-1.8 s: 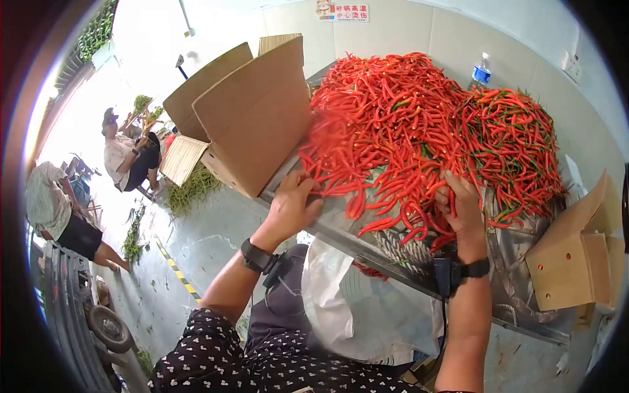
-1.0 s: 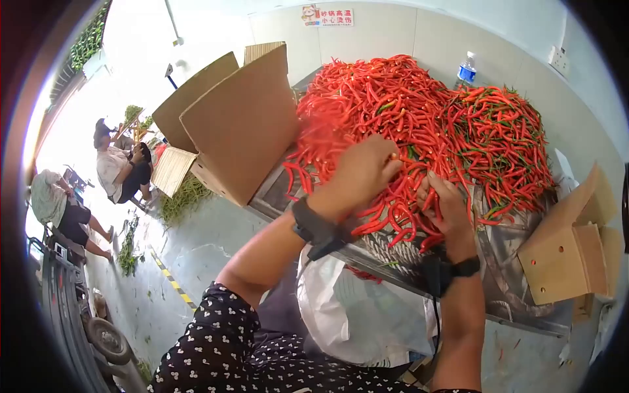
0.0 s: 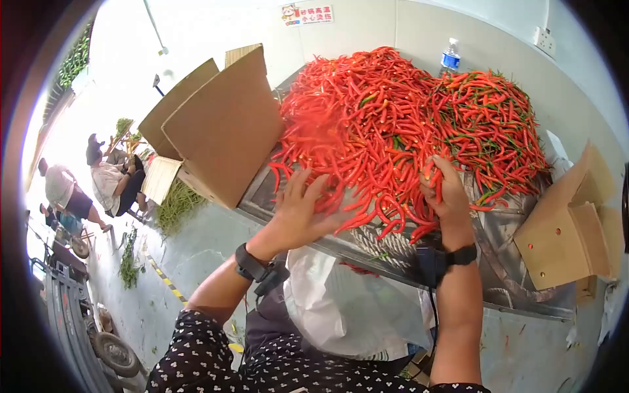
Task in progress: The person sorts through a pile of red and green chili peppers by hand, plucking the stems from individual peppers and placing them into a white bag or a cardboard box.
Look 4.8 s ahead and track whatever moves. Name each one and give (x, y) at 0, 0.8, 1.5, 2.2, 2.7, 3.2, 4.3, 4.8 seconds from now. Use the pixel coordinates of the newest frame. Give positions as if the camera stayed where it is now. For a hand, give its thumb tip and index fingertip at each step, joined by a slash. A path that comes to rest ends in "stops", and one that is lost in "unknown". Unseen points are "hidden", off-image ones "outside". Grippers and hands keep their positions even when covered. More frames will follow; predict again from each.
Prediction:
bunch of red chili peppers: (433, 182) (450, 179) (445, 179) (447, 177) (438, 178) (447, 177) (445, 182) (464, 180)
left hand: (334, 224)/(326, 179) (408, 217)/(414, 212) (430, 157)/(426, 161) (404, 158)/(412, 158) (421, 155)/(421, 151) (413, 163)/(417, 164) (420, 145)/(418, 145) (432, 166)/(439, 162)
right hand: (437, 157)/(431, 164) (454, 156)/(448, 160) (448, 151)/(444, 156) (452, 153)/(448, 159) (439, 158)/(436, 154) (454, 155)/(450, 156) (445, 160)/(445, 158) (474, 159)/(468, 160)

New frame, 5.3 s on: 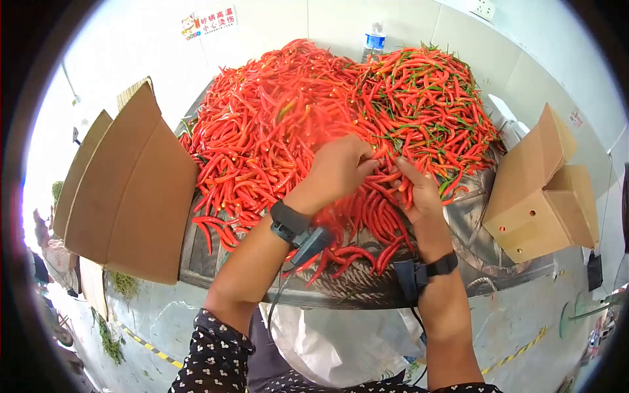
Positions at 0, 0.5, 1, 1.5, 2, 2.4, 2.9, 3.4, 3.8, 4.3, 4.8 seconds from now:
bunch of red chili peppers: (406, 188) (410, 184) (399, 191) (407, 182) (396, 190) (392, 188) (404, 187) stops
left hand: (370, 166)/(368, 159) (354, 191)/(361, 186) (378, 156)/(378, 156) (377, 157)/(382, 153) (368, 155)/(368, 155) (379, 149)/(379, 150) (344, 170)/(347, 167) (385, 174)/(384, 171) (357, 162)/(356, 161) (339, 165)/(332, 159) (357, 168)/(353, 171)
right hand: (402, 159)/(399, 163) (420, 156)/(415, 162) (388, 166)/(385, 160) (411, 159)/(403, 159) (390, 168)/(386, 163) (385, 173)/(382, 164) (407, 163)/(402, 167) (396, 167)/(394, 155) (414, 158)/(405, 166) (414, 157)/(405, 167) (404, 164)/(392, 165)

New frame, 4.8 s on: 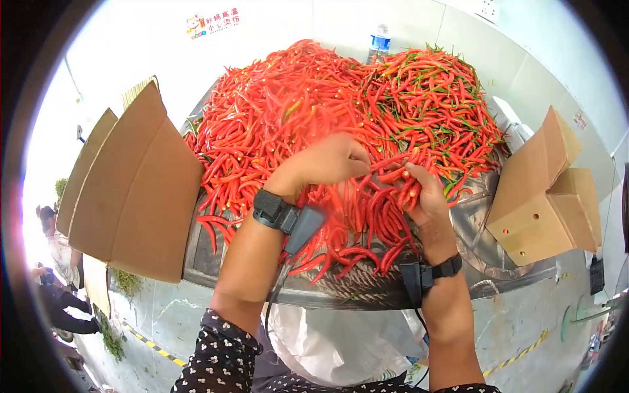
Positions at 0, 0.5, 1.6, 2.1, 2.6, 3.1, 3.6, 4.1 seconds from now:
bunch of red chili peppers: (406, 186) (412, 187) (402, 188) (377, 201) (326, 325) (309, 336) hidden hidden
left hand: (363, 169)/(358, 173) (366, 167)/(358, 171) (364, 171)/(366, 164) (313, 146)/(311, 151) (315, 158)/(310, 159) (309, 156)/(307, 157) (308, 161)/(306, 161) (309, 163)/(306, 164)
right hand: (409, 165)/(397, 167) (406, 168)/(404, 163) (404, 165)/(394, 166) (372, 189)/(369, 182) (330, 333)/(327, 321) (362, 287)/(365, 279) (384, 201)/(391, 199) (393, 220)/(397, 214)

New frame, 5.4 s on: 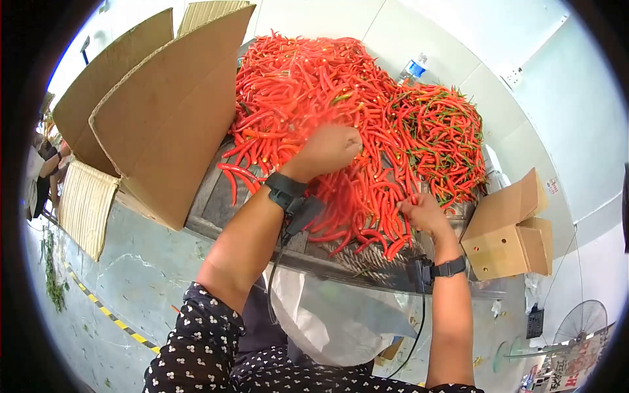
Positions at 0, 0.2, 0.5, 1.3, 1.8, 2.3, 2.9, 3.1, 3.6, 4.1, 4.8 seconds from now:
bunch of red chili peppers: (410, 201) (407, 205) (404, 206) (392, 193) (383, 194) (405, 204) (380, 181) (373, 185) (388, 194) (380, 193) (342, 307)
left hand: (358, 147)/(351, 149) (359, 146)/(347, 148) (358, 146)/(347, 148) (358, 152)/(357, 152) (360, 188)/(358, 186) (348, 183)/(340, 179) (345, 182)/(338, 180) (346, 181)/(340, 179) (347, 181)/(342, 180) stops
right hand: (401, 201)/(402, 208) (397, 211)/(400, 217) (396, 211)/(397, 212) (384, 202)/(383, 198) (376, 205)/(384, 199) (405, 185)/(400, 189) (367, 195)/(380, 194) (366, 198)/(381, 194) (378, 199)/(377, 198) (368, 213)/(376, 201) (348, 317)/(346, 305)

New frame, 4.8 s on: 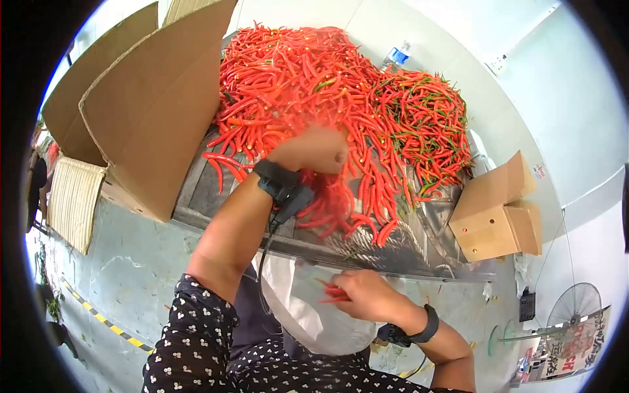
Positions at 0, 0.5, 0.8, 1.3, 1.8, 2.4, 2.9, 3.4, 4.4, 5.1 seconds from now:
red-green chili pepper: hidden hidden hidden hidden (344, 155) (346, 154) (389, 150) (428, 188) hidden hidden
bunch of red chili peppers: hidden hidden hidden hidden hidden hidden hidden hidden (389, 163) (361, 132)
left hand: (331, 166)/(331, 166) (328, 162)/(328, 159) (329, 160)/(331, 157) (330, 154)/(330, 151) (327, 152)/(330, 150) (327, 153)/(330, 151) (327, 154)/(332, 151) (328, 154)/(333, 153) (328, 147)/(329, 144) (328, 147)/(333, 143)
right hand: (340, 301)/(338, 289) (393, 217)/(391, 216) (409, 188)/(411, 190) (397, 166)/(397, 166) (344, 164)/(355, 164) (344, 152)/(349, 163) (382, 155)/(385, 159) (426, 182)/(432, 187) (378, 151)/(374, 154) (356, 131)/(363, 134)

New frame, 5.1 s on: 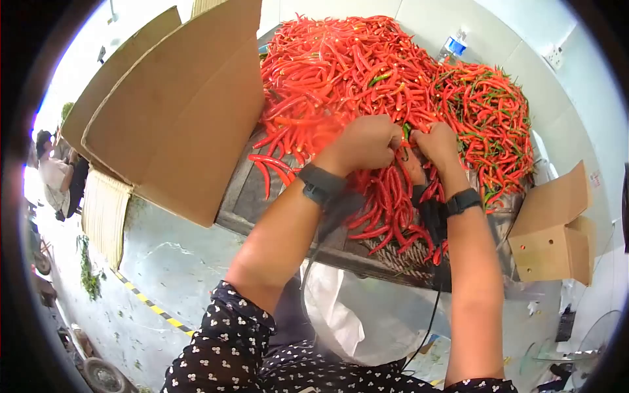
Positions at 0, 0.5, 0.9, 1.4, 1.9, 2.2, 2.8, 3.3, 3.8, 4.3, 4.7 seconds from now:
bunch of red chili peppers: (422, 133) (426, 148) (454, 173) (452, 141) (428, 138) (413, 144) (410, 125) (434, 144) (462, 151) (422, 132) (403, 132)
left hand: (386, 151)/(391, 146) (387, 148)/(390, 146) (388, 145)/(390, 142) (392, 148)/(393, 141) (388, 145)/(391, 140) (385, 143)/(388, 140) (387, 138)/(385, 136) (387, 142)/(386, 137) (385, 143)/(383, 139) (386, 133)/(381, 132) (385, 136)/(382, 133)
right hand: (416, 132)/(424, 135) (420, 147)/(426, 155) (454, 163)/(448, 159) (440, 135)/(441, 144) (419, 140)/(423, 141) (411, 151)/(417, 149) (398, 129)/(401, 128) (423, 152)/(431, 153) (451, 157)/(455, 166) (411, 143)/(418, 143) (400, 152)/(410, 143)

